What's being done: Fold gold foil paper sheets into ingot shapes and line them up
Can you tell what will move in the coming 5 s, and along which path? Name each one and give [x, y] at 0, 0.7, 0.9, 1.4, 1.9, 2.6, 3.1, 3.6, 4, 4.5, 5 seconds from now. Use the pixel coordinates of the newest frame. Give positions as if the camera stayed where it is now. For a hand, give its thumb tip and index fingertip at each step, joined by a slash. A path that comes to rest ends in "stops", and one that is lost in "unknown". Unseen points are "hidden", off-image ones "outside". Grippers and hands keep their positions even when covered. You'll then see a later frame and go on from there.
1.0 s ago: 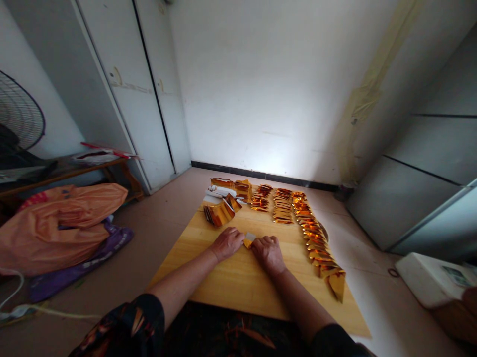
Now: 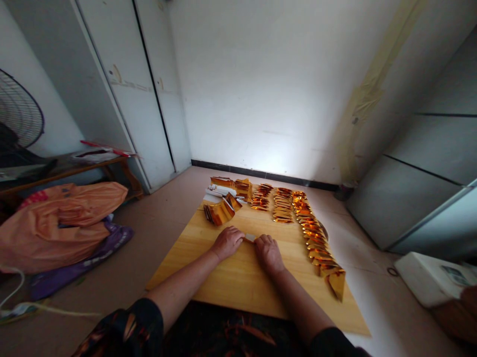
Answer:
right hand: [256, 244]/[255, 246] [259, 237]/[258, 239] [259, 237]/[258, 240] [259, 240]/[258, 241] [260, 240]/[258, 242] [254, 241]/[256, 239] [246, 244]/[256, 236] [258, 244]/[258, 240] [266, 240]/[262, 240] [265, 239]/[262, 239] [248, 243]/[261, 235]

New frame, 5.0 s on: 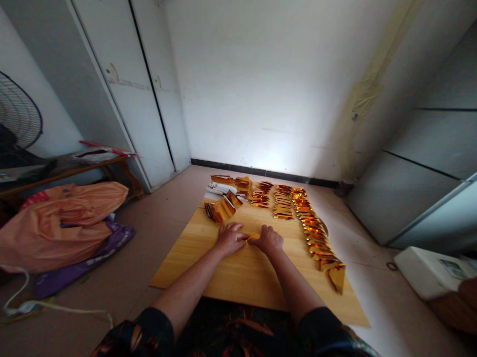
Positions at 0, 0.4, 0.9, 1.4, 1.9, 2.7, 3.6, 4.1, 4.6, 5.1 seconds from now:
left hand: [245, 242]/[248, 237] [241, 241]/[249, 237] [240, 242]/[249, 237] [251, 238]/[253, 241] [251, 239]/[252, 240] [248, 241]/[253, 238] [246, 236]/[246, 223] [246, 238]/[246, 222] [247, 236]/[247, 226] [244, 236]/[247, 228]
right hand: [249, 239]/[262, 231] [246, 240]/[259, 230] [264, 239]/[267, 235] [266, 238]/[265, 235] [261, 235]/[257, 238] [259, 239]/[255, 237] [256, 235]/[257, 240] [258, 234]/[259, 240] [260, 235]/[259, 239] [261, 238]/[258, 236]

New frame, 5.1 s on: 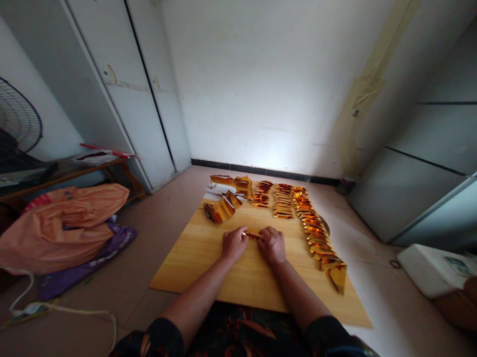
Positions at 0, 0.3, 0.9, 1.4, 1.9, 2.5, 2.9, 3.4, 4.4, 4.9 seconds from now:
gold foil paper sheet: [253, 235] [252, 236] [283, 222] stops
left hand: [244, 236]/[247, 227] [245, 237]/[249, 228] [246, 240]/[250, 232] [246, 240]/[250, 234] [246, 241]/[250, 236] [246, 241]/[250, 238] [242, 237]/[247, 235] [227, 221]/[224, 217] [223, 216]/[224, 220] [221, 217]/[224, 218]
right hand: [261, 238]/[259, 236] [261, 235]/[260, 239] [292, 220]/[291, 224] [291, 218]/[289, 221] [289, 221]/[289, 220] [279, 224]/[282, 225] [273, 231]/[276, 234] [269, 234]/[270, 239] stops

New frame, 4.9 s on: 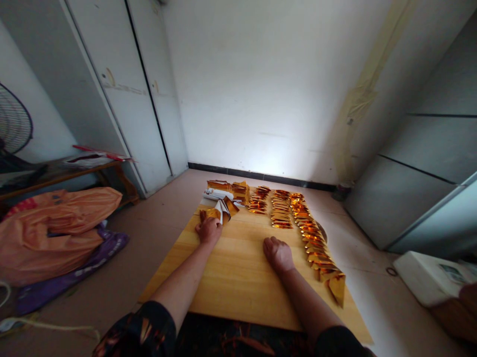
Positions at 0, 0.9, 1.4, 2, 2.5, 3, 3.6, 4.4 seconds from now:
gold foil paper sheet: [215, 213] [215, 211] [234, 215] [248, 246] [246, 248] [249, 248] [250, 249] [251, 241]
left hand: [218, 224]/[220, 225] [219, 218]/[217, 224] [225, 215]/[227, 212] [237, 241]/[244, 230] [232, 247]/[244, 243] [243, 263]/[249, 252] [247, 266]/[251, 255] [246, 238]/[248, 248]
right hand: [267, 243]/[268, 247] [267, 242]/[268, 247] [268, 242]/[268, 247] [259, 245]/[257, 242] [251, 254]/[249, 242] [252, 253]/[250, 242] [252, 252]/[250, 244] [258, 252]/[255, 253]

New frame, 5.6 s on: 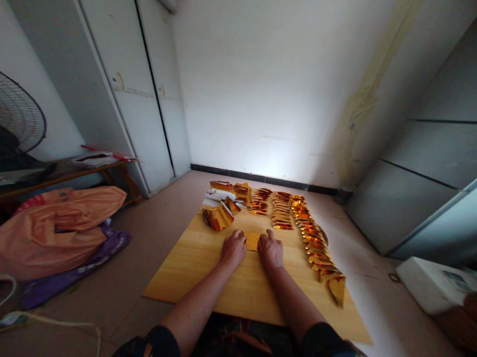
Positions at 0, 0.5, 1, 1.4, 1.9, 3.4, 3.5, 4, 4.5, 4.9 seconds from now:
left hand: [243, 242]/[247, 240] [245, 244]/[248, 242] [242, 247]/[246, 242] [241, 245]/[247, 240] [239, 246]/[247, 241] [247, 256]/[244, 245] [248, 256]/[244, 244] [247, 254]/[247, 243] [247, 249]/[250, 249] [245, 240]/[246, 245]
right hand: [262, 239]/[261, 239] [260, 240]/[261, 242] [250, 247]/[254, 237] [255, 248]/[254, 239] [263, 246]/[256, 243] [256, 252]/[255, 249] [256, 251]/[255, 248] [256, 247]/[255, 247] [252, 255]/[251, 247] [260, 244]/[259, 235]

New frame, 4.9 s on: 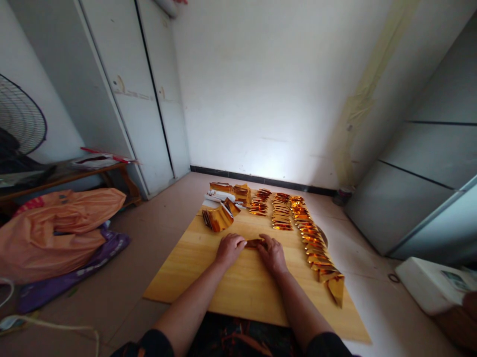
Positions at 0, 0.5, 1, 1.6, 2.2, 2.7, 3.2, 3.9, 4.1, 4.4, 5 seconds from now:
left hand: [245, 241]/[245, 246] [247, 242]/[246, 237] [243, 243]/[246, 239] [243, 241]/[244, 241] [242, 241]/[243, 241] [243, 240]/[243, 243] [243, 246]/[243, 243] [239, 246]/[243, 243] stops
right hand: [260, 245]/[258, 236] [259, 245]/[258, 245] [260, 241]/[259, 234] [259, 240]/[258, 238] [259, 240]/[259, 237] [258, 242]/[255, 245] [251, 247]/[255, 246] [262, 247]/[257, 245] stops

